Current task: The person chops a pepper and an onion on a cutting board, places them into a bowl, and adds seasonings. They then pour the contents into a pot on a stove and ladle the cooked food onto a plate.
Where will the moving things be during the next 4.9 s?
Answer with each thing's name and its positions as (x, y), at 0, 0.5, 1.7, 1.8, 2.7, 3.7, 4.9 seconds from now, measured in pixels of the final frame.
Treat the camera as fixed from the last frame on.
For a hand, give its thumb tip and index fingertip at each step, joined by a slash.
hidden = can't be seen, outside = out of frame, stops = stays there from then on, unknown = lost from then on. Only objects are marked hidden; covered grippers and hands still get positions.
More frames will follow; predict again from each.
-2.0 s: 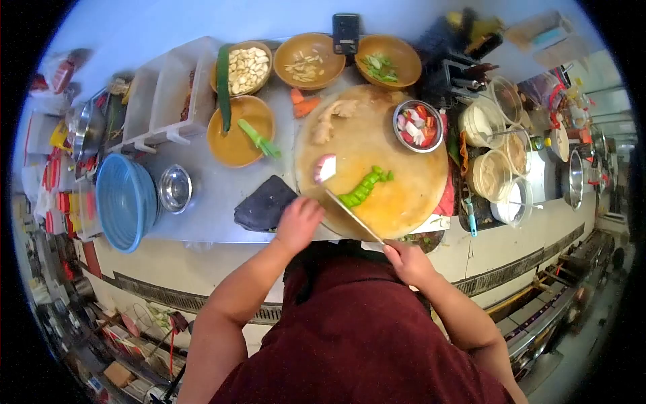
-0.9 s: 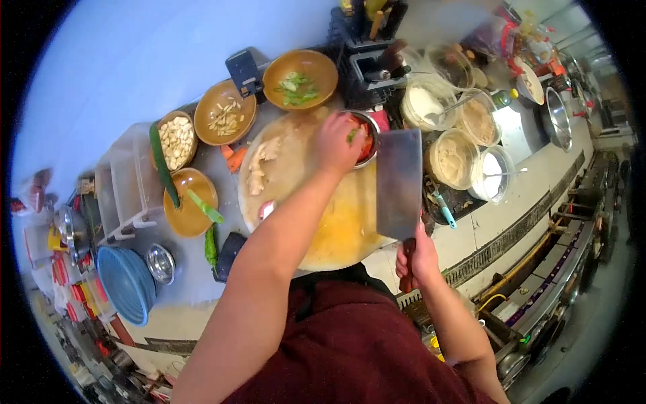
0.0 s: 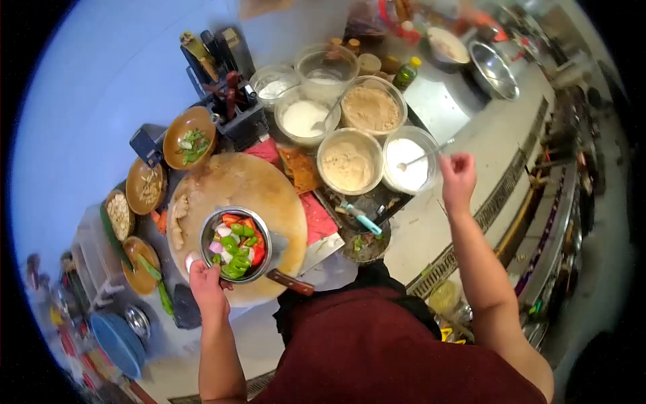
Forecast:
small steel bowl: (235, 245) (311, 215) (326, 153) (329, 149) (332, 125) (318, 119) (307, 105)
chopped green pepper pieces: (236, 252) (313, 221) (332, 154) (335, 150) (337, 130) (323, 124) (311, 113)
metal seasoning spoon: (328, 115) (324, 119) (388, 113) (391, 108) (384, 119) hidden (339, 81)
left hand: (215, 262)/(211, 259) (293, 239)/(292, 245) (312, 169)/(312, 174) (316, 164)/(315, 170) (320, 138)/(318, 145) (306, 132)/(304, 139) (296, 117)/(295, 123)
right hand: (434, 158)/(444, 161) (344, 111)/(339, 110) (421, 92)/(413, 99) (427, 89)/(418, 95) (410, 107)/(403, 112) (390, 62)/(384, 62) (358, 61)/(353, 68)

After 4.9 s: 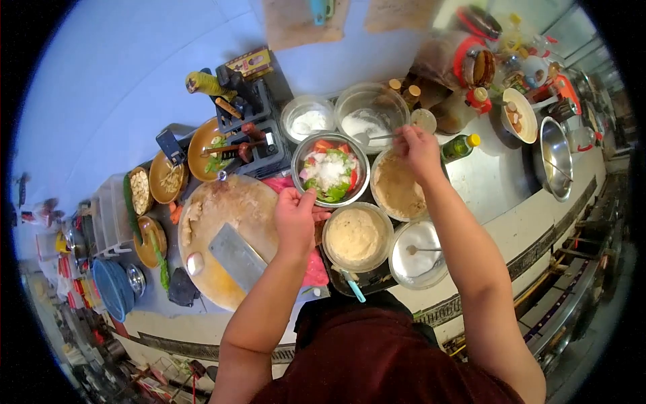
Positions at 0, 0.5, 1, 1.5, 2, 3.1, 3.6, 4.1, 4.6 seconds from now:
small steel bowl: (330, 170) (333, 165) (458, 263) (520, 331) (547, 303) (615, 242) (627, 222) hidden hidden
chopped green pepper pieces: (330, 184) (335, 180) (448, 275) (515, 335) (546, 306) (616, 241) (627, 222) hidden hidden
metal seasoning spoon: (382, 137) (428, 146) hidden hidden hidden hidden hidden hidden hidden
left hand: (311, 188)/(309, 194) (314, 181)/(312, 188) (431, 274)/(421, 276) (514, 332)/(510, 331) (546, 288)/(545, 279) (598, 193)/(597, 189) (612, 185)/(611, 183) (625, 178)/(625, 177) (622, 176)/(622, 175)
right hand: (408, 127)/(400, 132) (464, 154)/(452, 152) (486, 285)/(481, 275) (517, 341)/(516, 341) (544, 316)/(544, 315) (615, 250)/(614, 249) (626, 228)/(626, 226) unknown

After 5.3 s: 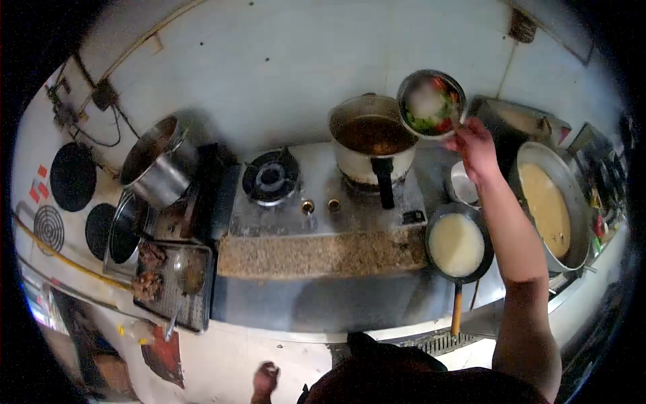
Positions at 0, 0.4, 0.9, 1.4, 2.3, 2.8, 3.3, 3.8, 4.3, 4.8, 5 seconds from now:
small steel bowl: (431, 104) (385, 109) (398, 121) (450, 130) (324, 300) (324, 300) hidden hidden hidden hidden hidden
left hand: (274, 370)/(271, 367) (269, 383)/(271, 385) (265, 354)/(265, 353) (250, 353)/(252, 354) (288, 338)/(288, 336) (428, 337)/(426, 330) (516, 370)/(513, 364) (551, 355)/(550, 348) (597, 316)/(596, 312) (603, 309)/(603, 306) (607, 308)/(606, 307)
right hand: (457, 128)/(458, 127) (413, 127)/(408, 121) (424, 134)/(420, 128) (465, 158)/(467, 166) (380, 324)/(381, 318) (490, 348)/(493, 343) (505, 397)/(504, 397) (558, 378)/(556, 379) (576, 365)/(573, 366) (574, 370)/(572, 374) unknown

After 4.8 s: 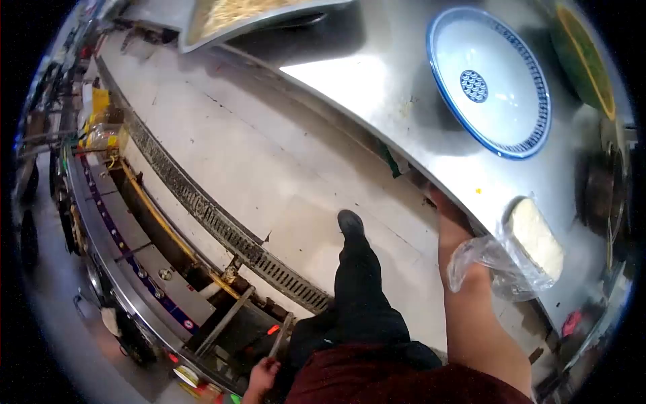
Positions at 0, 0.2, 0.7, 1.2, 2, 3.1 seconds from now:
blue and white floral plate: hidden hidden hidden hidden (375, 341) (349, 331)
pink cloth: (571, 324) (571, 324) (571, 324) (571, 324) (571, 324) (246, 54)
left hand: (280, 366)/(276, 363) (247, 332)/(246, 330) (245, 322)/(242, 319) (244, 323)/(242, 319) (233, 296)/(232, 287) (240, 39)/(242, 30)
right hand: (428, 168)/(438, 158) (439, 155)/(447, 143) (460, 154)/(459, 146) (465, 185)/(461, 177) (385, 374)/(386, 358) (308, 362)/(331, 352)

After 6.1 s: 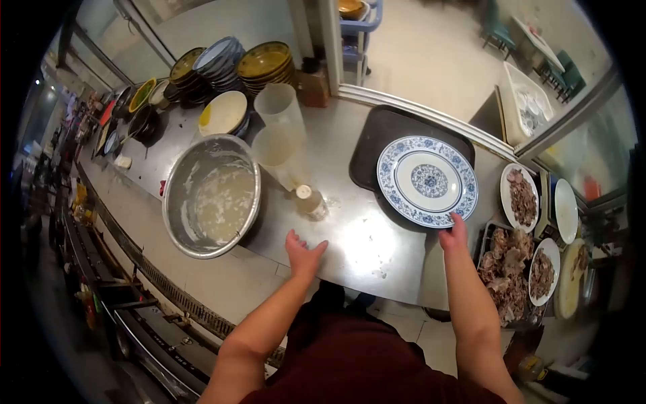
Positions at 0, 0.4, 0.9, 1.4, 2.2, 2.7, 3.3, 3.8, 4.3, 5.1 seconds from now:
blue and white floral plate: (428, 182) (399, 176) stops
small translucent bottle: (311, 203) (280, 224) (300, 136) (264, 98) hidden hidden hidden hidden hidden hidden
plastic pitcher with brown residue: (281, 158) (281, 158) (266, 186) (284, 217) (97, 278) (84, 255) (60, 212) (68, 162) (120, 113) hidden
translucent plastic pitcher: (281, 111) (281, 111) (281, 111) (281, 111) (153, 160) (90, 178) (79, 131) (114, 103) (109, 100) hidden
left hand: (324, 242)/(295, 232) (286, 236)/(268, 216) (273, 211)/(250, 204) (258, 256)/(259, 239) (97, 298)/(97, 298) (84, 267)/(84, 267) (61, 217)/(61, 217) (66, 167)/(66, 168) (104, 122)/(106, 120) (75, 204)/(75, 204)
right hand: (452, 212)/(450, 205) (306, 249)/(330, 223) (290, 149)/(301, 134) (269, 154)/(275, 117) (113, 184)/(113, 177) (73, 183)/(75, 179) (72, 138)/(75, 133) (109, 105)/(112, 103) (95, 121)/(98, 118) (70, 174)/(72, 174)

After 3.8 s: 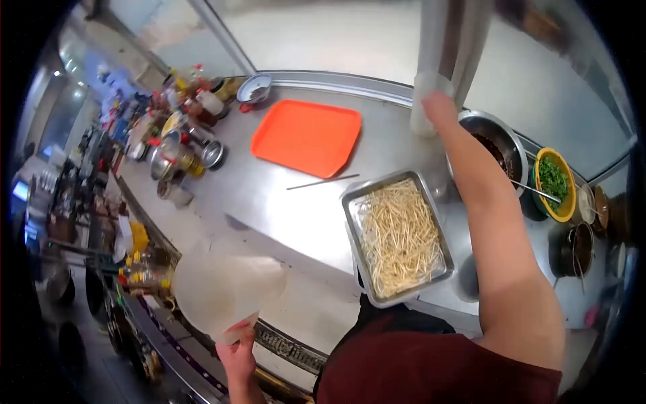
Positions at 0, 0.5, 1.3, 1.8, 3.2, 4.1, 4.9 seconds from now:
plastic pitcher with brown residue: (228, 289) (403, 128) hidden hidden hidden hidden hidden
translucent plastic pitcher: (429, 102) (415, 84) hidden hidden hidden hidden hidden
left hand: (250, 330)/(246, 325) (386, 142)/(383, 136) (217, 336)/(212, 330) (267, 396)/(271, 396) (395, 400)/(400, 395) (535, 390)/(536, 388) (568, 382)/(569, 380)
right hand: (421, 103)/(429, 100) (469, 162)/(477, 152) (216, 298)/(219, 291) (166, 363)/(168, 360) outside unknown

